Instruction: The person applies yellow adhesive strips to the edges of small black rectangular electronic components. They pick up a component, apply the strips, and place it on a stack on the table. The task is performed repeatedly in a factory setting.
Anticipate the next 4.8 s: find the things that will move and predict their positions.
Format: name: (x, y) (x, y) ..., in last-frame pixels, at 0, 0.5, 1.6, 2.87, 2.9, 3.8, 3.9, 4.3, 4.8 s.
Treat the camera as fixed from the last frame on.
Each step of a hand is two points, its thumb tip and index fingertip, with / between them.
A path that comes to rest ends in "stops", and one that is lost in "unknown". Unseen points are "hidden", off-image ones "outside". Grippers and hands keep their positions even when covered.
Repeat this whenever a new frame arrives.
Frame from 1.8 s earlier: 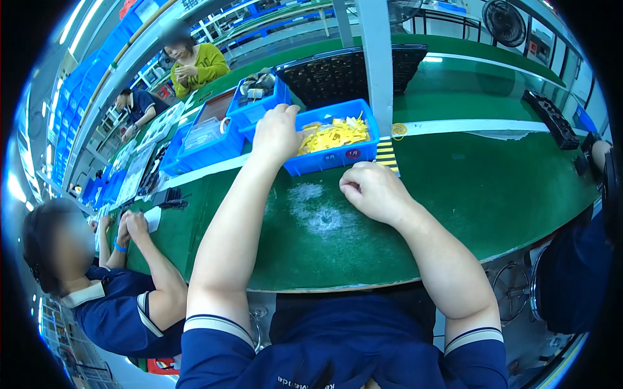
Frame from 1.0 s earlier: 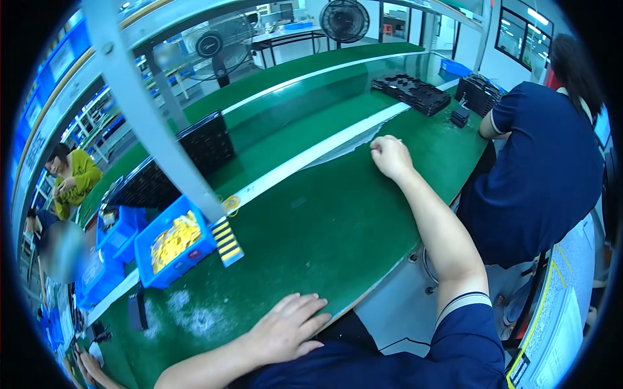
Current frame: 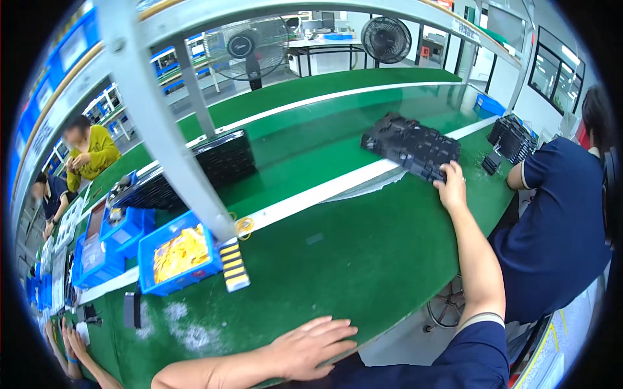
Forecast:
stack of black plastic trays: (411, 146) (389, 265) (88, 242) stops
stack of black rectangular components: (492, 163) (492, 163) (492, 163) (489, 156) (491, 157) (327, 325) (263, 358) (157, 368) (182, 371)
left hand: (332, 365)/(354, 344) outside outside (323, 372)/(339, 352) (326, 370)/(342, 351) (314, 334)/(313, 305) (286, 346)/(296, 322) (182, 349)/(196, 332) (215, 372)/(199, 322)
right hand: (436, 184)/(443, 168) (458, 283)/(452, 273) (110, 239)/(122, 230) (483, 160)/(498, 156) (486, 160)/(500, 157) (347, 319)/(338, 291) (300, 349)/(284, 322) outside/(238, 387) (250, 257)/(261, 245)

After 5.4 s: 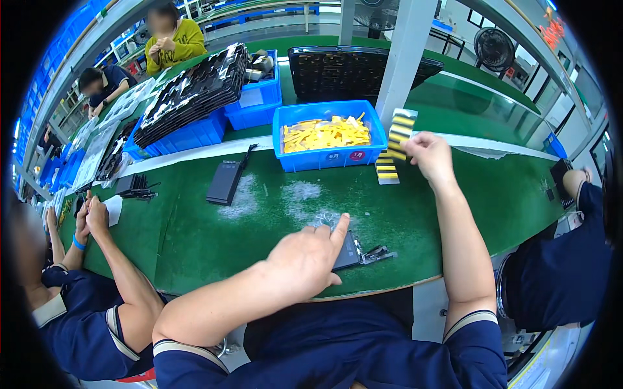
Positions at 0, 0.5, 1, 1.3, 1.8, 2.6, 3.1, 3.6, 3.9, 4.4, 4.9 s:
black rectangular component: hidden (331, 251) (331, 251) (331, 251) (319, 188) (329, 197) (330, 198) (327, 200) (328, 201) (323, 195) (319, 193)
clear sheet of yellow and black adhesive strips: (400, 134) (345, 142) (370, 148) (372, 147) (360, 173) (360, 175) (357, 183) (355, 190) (355, 189) (334, 194) (342, 214)
left hand: (332, 278)/(337, 218) (326, 175)/(322, 155) (307, 201)/(303, 187) (349, 257)/(341, 222) (327, 193)/(317, 174) (330, 189)/(332, 176) (329, 190)/(331, 179) (333, 187)/(332, 179) (334, 188)/(334, 178) (314, 181)/(323, 167) (322, 174)/(326, 165)
right hand: (401, 144)/(406, 149) (348, 153)/(353, 154) (348, 159)/(351, 152) (353, 156)/(355, 143) (345, 175)/(347, 164) (342, 180)/(344, 170) (348, 184)/(349, 172) (354, 182)/(351, 173) (350, 184)/(351, 175) (352, 182)/(351, 173) (347, 189)/(346, 185)

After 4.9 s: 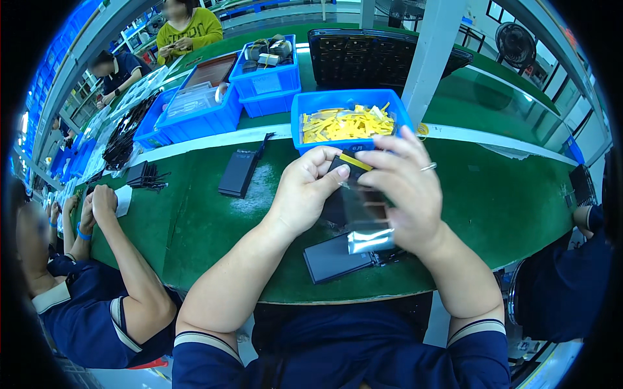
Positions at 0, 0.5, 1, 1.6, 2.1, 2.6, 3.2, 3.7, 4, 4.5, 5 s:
black rectangular component: (343, 190) (345, 188) (349, 191) (352, 195) (259, 154) (236, 169) stops
black rectangular component: (338, 257) (338, 257) (338, 257) (338, 257) (338, 257) (338, 257) (338, 257) (345, 201) (348, 200) (348, 201) (341, 194)
clear sheet of yellow and black adhesive strips: (367, 214) (381, 196) (368, 198) (379, 193) (371, 183) (376, 178) (389, 159) (384, 168) (384, 167) (381, 170) (370, 183)
small yellow backing strip: hidden hidden hidden hidden hidden (346, 186) (333, 199) hidden hidden hidden hidden
left hand: (345, 167)/(350, 158) (345, 176)/(345, 150) (346, 176)/(350, 157) (347, 181)/(348, 164) (250, 134)/(249, 129) (339, 180)/(346, 158) (349, 203)/(334, 186) (350, 192)/(350, 176) (354, 190)/(355, 174) (353, 190)/(352, 175) (340, 182)/(342, 165)
right hand: (374, 185)/(372, 182) (372, 188)/(373, 174) (379, 183)/(369, 161) (379, 179)/(382, 167) (367, 188)/(374, 179) (358, 189)/(361, 173) (372, 163)/(374, 149) (370, 173)/(372, 160) (370, 177)/(371, 163) (371, 178)/(371, 166) (374, 178)/(375, 169)

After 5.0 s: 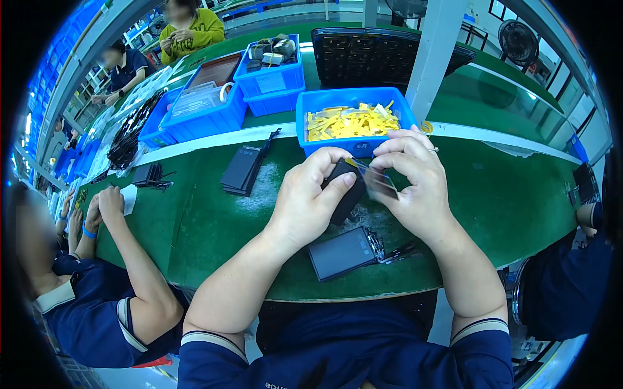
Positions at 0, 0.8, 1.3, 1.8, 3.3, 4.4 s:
black rectangular component: (347, 191) (350, 183) (350, 177) (331, 176) (339, 169) (334, 175)
clear sheet of yellow and black adhesive strips: (376, 180) (372, 203) (377, 186) (384, 166) (358, 157) (382, 162)
left hand: (346, 179)/(348, 162) (352, 172)/(350, 156) (356, 182)/(359, 158) (336, 156)/(334, 146) (349, 164)/(348, 155) (330, 150)/(332, 147)
right hand: (380, 175)/(381, 166) (369, 196)/(376, 186) (378, 191)/(380, 179) (388, 169)/(389, 164) (362, 160)/(361, 154) (375, 171)/(379, 160)

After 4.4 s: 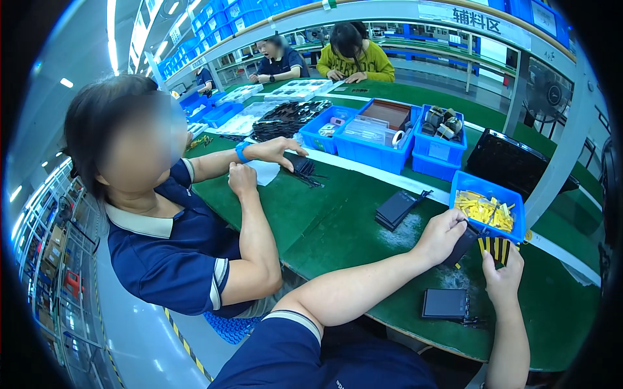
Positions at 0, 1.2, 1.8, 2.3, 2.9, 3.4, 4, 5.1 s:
black rectangular component: (461, 245) (462, 254) (429, 212) (415, 209) (398, 206) stops
clear sheet of yellow and black adhesive strips: (495, 249) (496, 250) (487, 253) (485, 252) (483, 250) (476, 254) (494, 249) (511, 266)
left hand: (464, 225)/(465, 223) (471, 230)/(472, 232) (429, 191)/(427, 190) (412, 181)/(407, 172) (464, 250)/(475, 237) (468, 249)/(473, 239) (450, 251)/(456, 244) (466, 270)/(468, 261)
right hand: (488, 254)/(494, 247) (484, 257)/(488, 249) (479, 259)/(484, 247) (476, 259)/(481, 249) (474, 261)/(477, 250) (477, 254)/(479, 247) (490, 251)/(492, 246) (512, 272)/(512, 271)

